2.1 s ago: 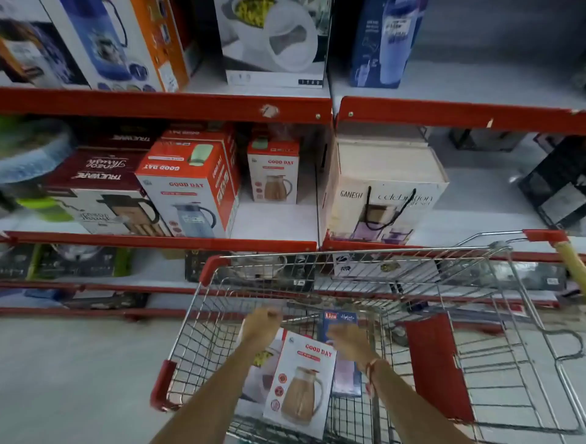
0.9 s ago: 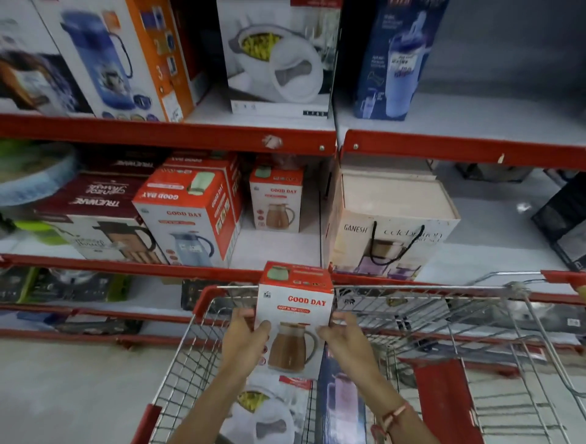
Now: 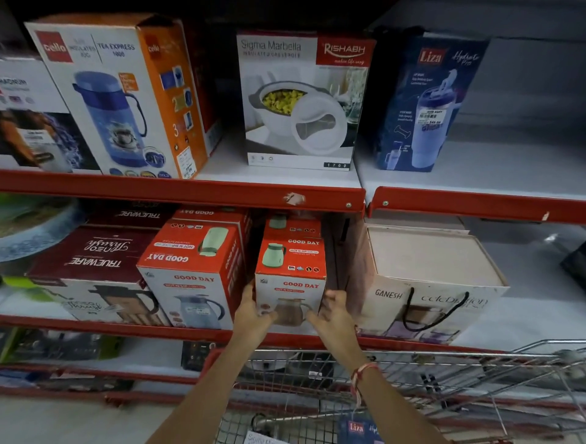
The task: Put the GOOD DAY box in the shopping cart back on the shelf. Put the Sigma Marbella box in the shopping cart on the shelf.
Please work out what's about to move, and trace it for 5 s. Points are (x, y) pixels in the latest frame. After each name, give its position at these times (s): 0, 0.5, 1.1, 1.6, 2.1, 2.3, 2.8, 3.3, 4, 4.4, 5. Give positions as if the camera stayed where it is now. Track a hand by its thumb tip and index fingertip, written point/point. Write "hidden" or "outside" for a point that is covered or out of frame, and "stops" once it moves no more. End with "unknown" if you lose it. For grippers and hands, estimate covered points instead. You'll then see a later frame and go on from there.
white and red Sigma Marbella casserole box: (264, 438) (264, 438) (264, 438) outside outside outside outside (307, 415) (337, 284) (311, 95) (299, 113)
left hand: (285, 312)/(260, 281) (280, 324)/(256, 290) (259, 409)/(257, 396) outside outside outside outside (239, 402)/(235, 390) (256, 295)/(228, 254) (234, 123)/(206, 99) (236, 128)/(221, 115)
right hand: (303, 311)/(322, 296) (297, 320)/(319, 304) (323, 440)/(326, 433) outside outside outside outside (390, 430)/(395, 412) (442, 297)/(460, 279) (392, 122)/(404, 113) (363, 119)/(373, 113)

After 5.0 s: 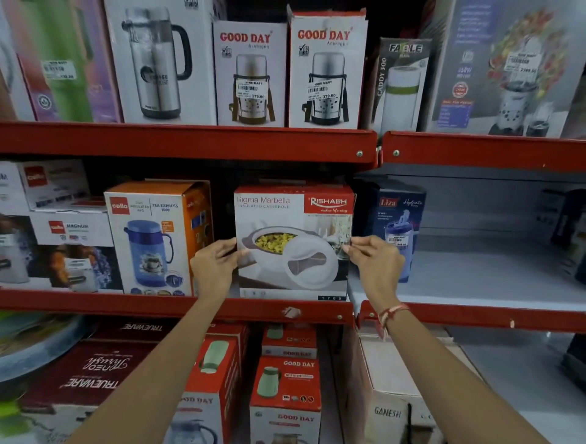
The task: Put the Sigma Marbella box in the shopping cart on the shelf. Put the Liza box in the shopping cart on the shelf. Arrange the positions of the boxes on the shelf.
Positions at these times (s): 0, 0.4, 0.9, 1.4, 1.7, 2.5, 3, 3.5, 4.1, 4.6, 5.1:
blue Liza box with pink tumbler picture: outside outside outside outside outside outside outside (507, 400) (425, 243) (420, 248) (415, 249)
left hand: (245, 257)/(233, 246) (246, 262)/(234, 251) (302, 407)/(299, 402) outside outside outside outside (460, 399)/(440, 337) (400, 252)/(388, 222) (388, 265)/(374, 243) (255, 252)/(221, 246)
right hand: (344, 250)/(350, 244) (346, 258)/(351, 251) (396, 422)/(393, 420) outside outside outside outside (576, 399)/(568, 351) (446, 248)/(459, 227) (439, 261)/(454, 235) (348, 285)/(359, 256)

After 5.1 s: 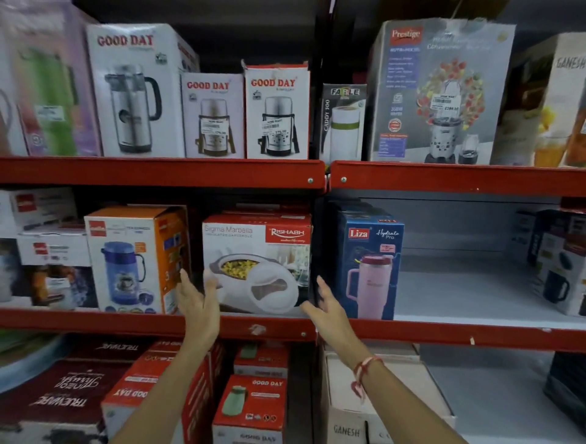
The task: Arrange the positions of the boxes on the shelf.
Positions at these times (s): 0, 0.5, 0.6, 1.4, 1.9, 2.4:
small red and white GOOD DAY box with brown jug picture: (251, 412) (251, 412) (251, 412) (251, 412) (251, 412) (249, 435)
left hand: (211, 271)/(186, 265) (198, 275)/(210, 276) (203, 278)/(212, 275) (338, 281)/(333, 283) (232, 364)/(247, 371) (197, 399)/(215, 406)
right hand: (301, 301)/(317, 275) (288, 300)/(315, 275) (297, 297)/(321, 274) (372, 305)/(387, 286) (326, 371)/(330, 351) (268, 422)/(269, 428)

